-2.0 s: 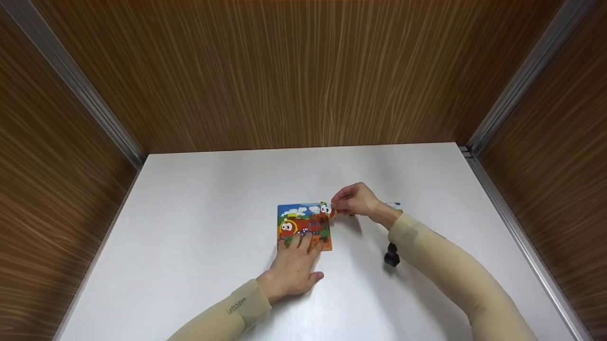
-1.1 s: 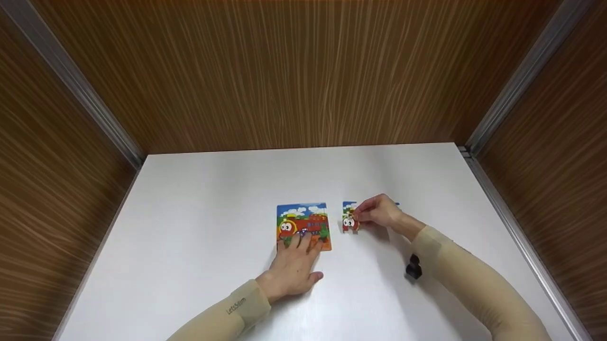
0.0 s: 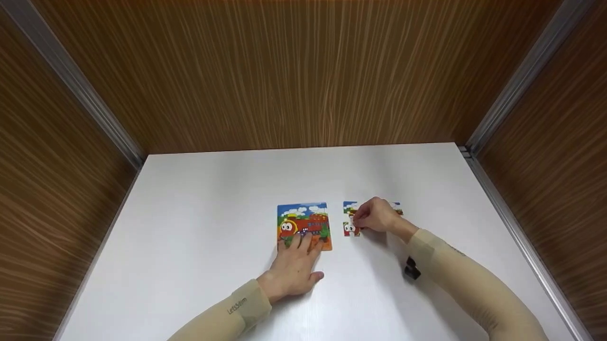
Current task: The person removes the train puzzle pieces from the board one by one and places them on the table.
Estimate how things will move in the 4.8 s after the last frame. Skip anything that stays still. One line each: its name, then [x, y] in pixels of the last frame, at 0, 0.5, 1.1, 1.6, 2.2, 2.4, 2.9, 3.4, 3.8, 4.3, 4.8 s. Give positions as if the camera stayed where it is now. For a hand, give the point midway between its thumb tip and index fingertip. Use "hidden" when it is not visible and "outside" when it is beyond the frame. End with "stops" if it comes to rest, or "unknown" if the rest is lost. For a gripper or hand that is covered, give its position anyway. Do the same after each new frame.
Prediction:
right hand: [359, 221] [359, 221] [351, 217] [338, 213] [325, 211] [320, 213] [312, 217] stops

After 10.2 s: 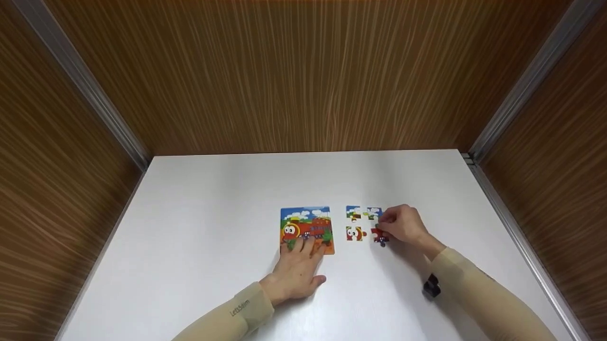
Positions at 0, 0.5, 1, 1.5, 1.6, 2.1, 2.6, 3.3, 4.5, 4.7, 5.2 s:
red puzzle piece with a green edge: [322, 229] [322, 229] [322, 229] [322, 229] [322, 229] [322, 229] [322, 228] [322, 229] [331, 226] [341, 223] [361, 220]
right hand: [383, 222] [367, 216] [350, 215] [336, 218] [332, 219] [325, 223] [323, 225] [324, 224] [338, 217] [346, 215] [367, 212]

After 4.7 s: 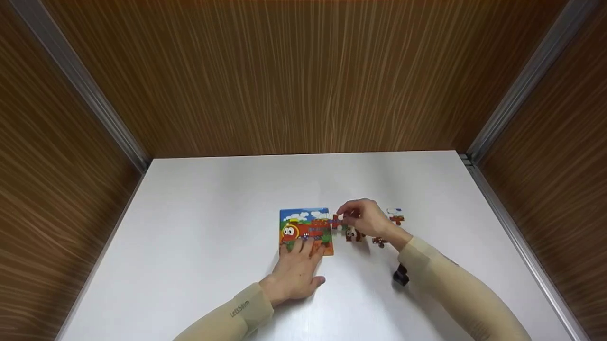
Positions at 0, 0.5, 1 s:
red puzzle piece with a green edge: [340, 224] [360, 221] [381, 222]
right hand: [345, 216] [366, 213] [384, 214]

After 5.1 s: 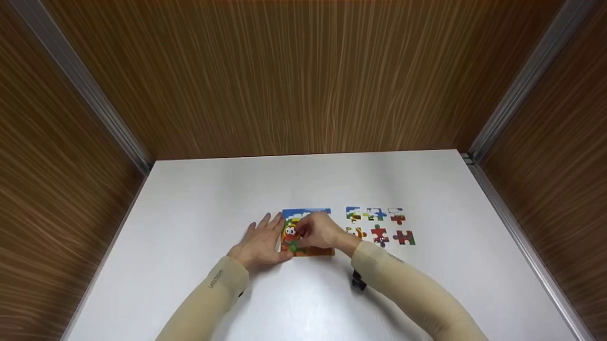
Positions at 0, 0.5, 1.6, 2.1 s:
corner puzzle piece with red train front and cactus: [291, 247] [292, 246] [292, 245] [302, 241]

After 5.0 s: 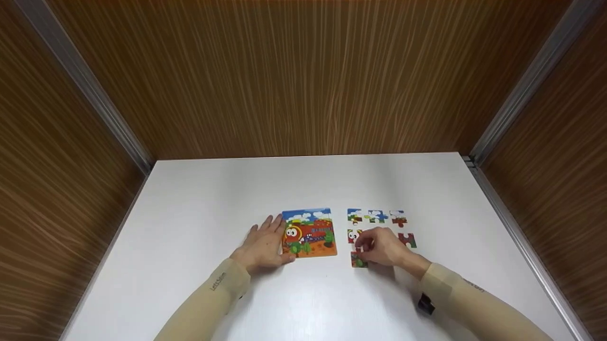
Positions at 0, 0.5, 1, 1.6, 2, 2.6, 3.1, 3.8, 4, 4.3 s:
right hand: [362, 250] [358, 242] [344, 237] [324, 234] [316, 239] [314, 246] [310, 243] [313, 243] [314, 240] [318, 236]

